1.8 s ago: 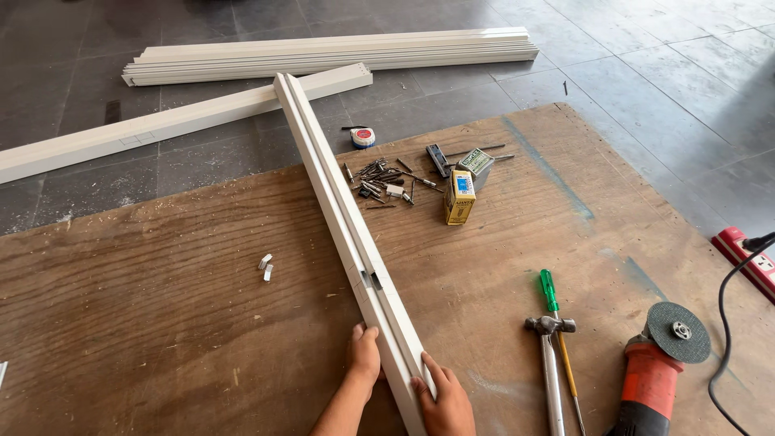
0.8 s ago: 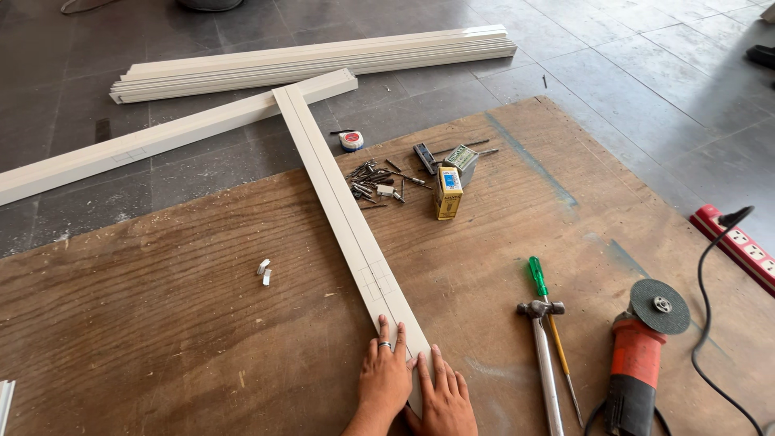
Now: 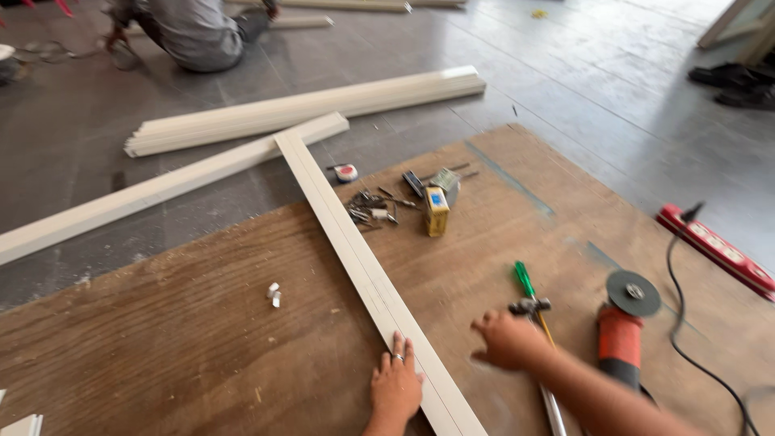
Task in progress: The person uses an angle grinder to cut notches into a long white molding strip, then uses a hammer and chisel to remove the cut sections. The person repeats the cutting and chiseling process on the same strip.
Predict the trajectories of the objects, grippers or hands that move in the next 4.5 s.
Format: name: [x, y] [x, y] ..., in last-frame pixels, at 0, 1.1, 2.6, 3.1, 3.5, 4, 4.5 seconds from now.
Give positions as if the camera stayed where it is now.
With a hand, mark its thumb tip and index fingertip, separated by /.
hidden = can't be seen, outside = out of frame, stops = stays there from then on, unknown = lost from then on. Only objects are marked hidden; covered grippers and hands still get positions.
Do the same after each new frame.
pair of long white molding strips: [373, 291] [361, 319] [363, 322] [375, 306] stops
left hand: [422, 377]/[405, 340] outside/[409, 388] outside outside outside [360, 319]/[350, 312] [429, 344]/[419, 328]
right hand: [473, 362]/[474, 327] outside outside outside outside [470, 276]/[464, 277] [599, 296]/[643, 287]

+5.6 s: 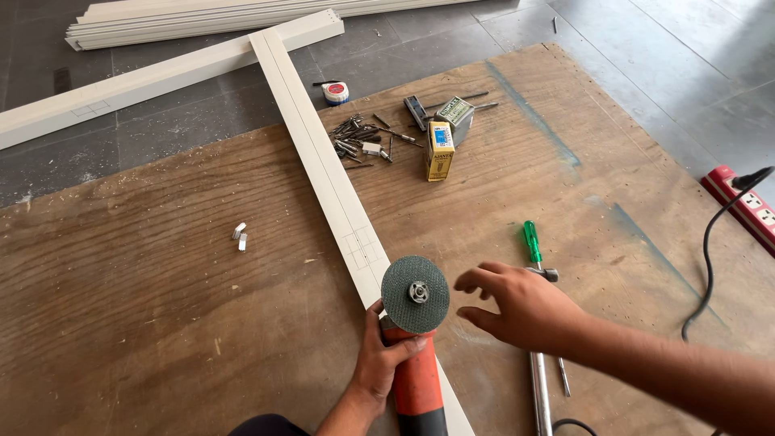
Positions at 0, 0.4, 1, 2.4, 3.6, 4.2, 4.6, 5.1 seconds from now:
orange and black angle grinder: [415, 369] [392, 331] [371, 321] stops
left hand: [420, 339]/[394, 300] [402, 302]/[386, 273] [377, 289]/[369, 271] [378, 298]/[375, 278] [378, 299]/[376, 277] [381, 300]/[380, 277] [380, 301]/[381, 281] [377, 295]/[375, 277]
right hand: [458, 319]/[455, 288] [396, 268]/[399, 252] [404, 253]/[375, 252] [401, 257]/[408, 265] [392, 267]/[378, 245] [389, 269]/[372, 253] [379, 274]/[398, 250] [384, 277]/[395, 253]

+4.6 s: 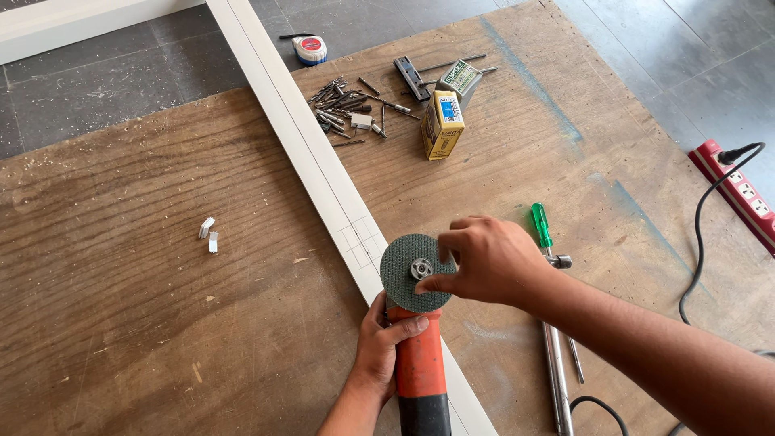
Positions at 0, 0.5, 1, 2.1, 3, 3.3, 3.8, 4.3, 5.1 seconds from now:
orange and black angle grinder: [419, 354] [415, 352] [415, 351] [424, 363] [422, 361] [421, 354] [423, 356] [434, 333] [513, 256]
left hand: [423, 324]/[412, 293] [420, 318]/[402, 287] [421, 319]/[404, 287] [430, 329]/[417, 292] [425, 329]/[413, 291] [423, 327]/[412, 291] [421, 328]/[411, 297] [439, 303]/[421, 275] [530, 395]/[470, 325]
right hand: [421, 292]/[437, 259] [427, 295]/[435, 264] [425, 297]/[431, 268] [393, 309]/[382, 258] [398, 321]/[377, 270] [393, 312]/[375, 265] [390, 309]/[373, 263] [475, 250]/[481, 227] [509, 281]/[485, 272]

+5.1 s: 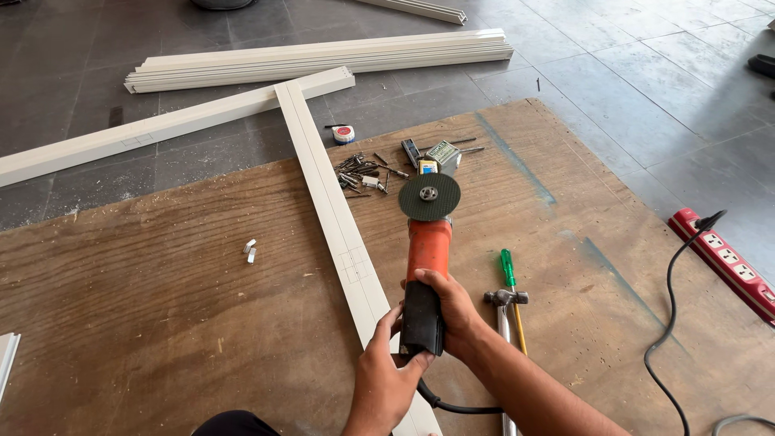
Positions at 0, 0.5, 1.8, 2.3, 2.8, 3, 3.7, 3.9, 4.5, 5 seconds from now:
orange and black angle grinder: [427, 257] [443, 270] [437, 277] [418, 281] [395, 274] [387, 273] stops
left hand: [430, 356]/[397, 306] [444, 367]/[426, 314] [447, 356]/[408, 315] [438, 360]/[427, 335] [397, 296]/[390, 287] [390, 292]/[384, 285] stops
right hand: [421, 272]/[416, 274] [434, 284]/[429, 289] [424, 292]/[432, 292] [402, 276]/[410, 280] [380, 282]/[393, 281] [376, 280]/[388, 282] [375, 281]/[389, 285] stops

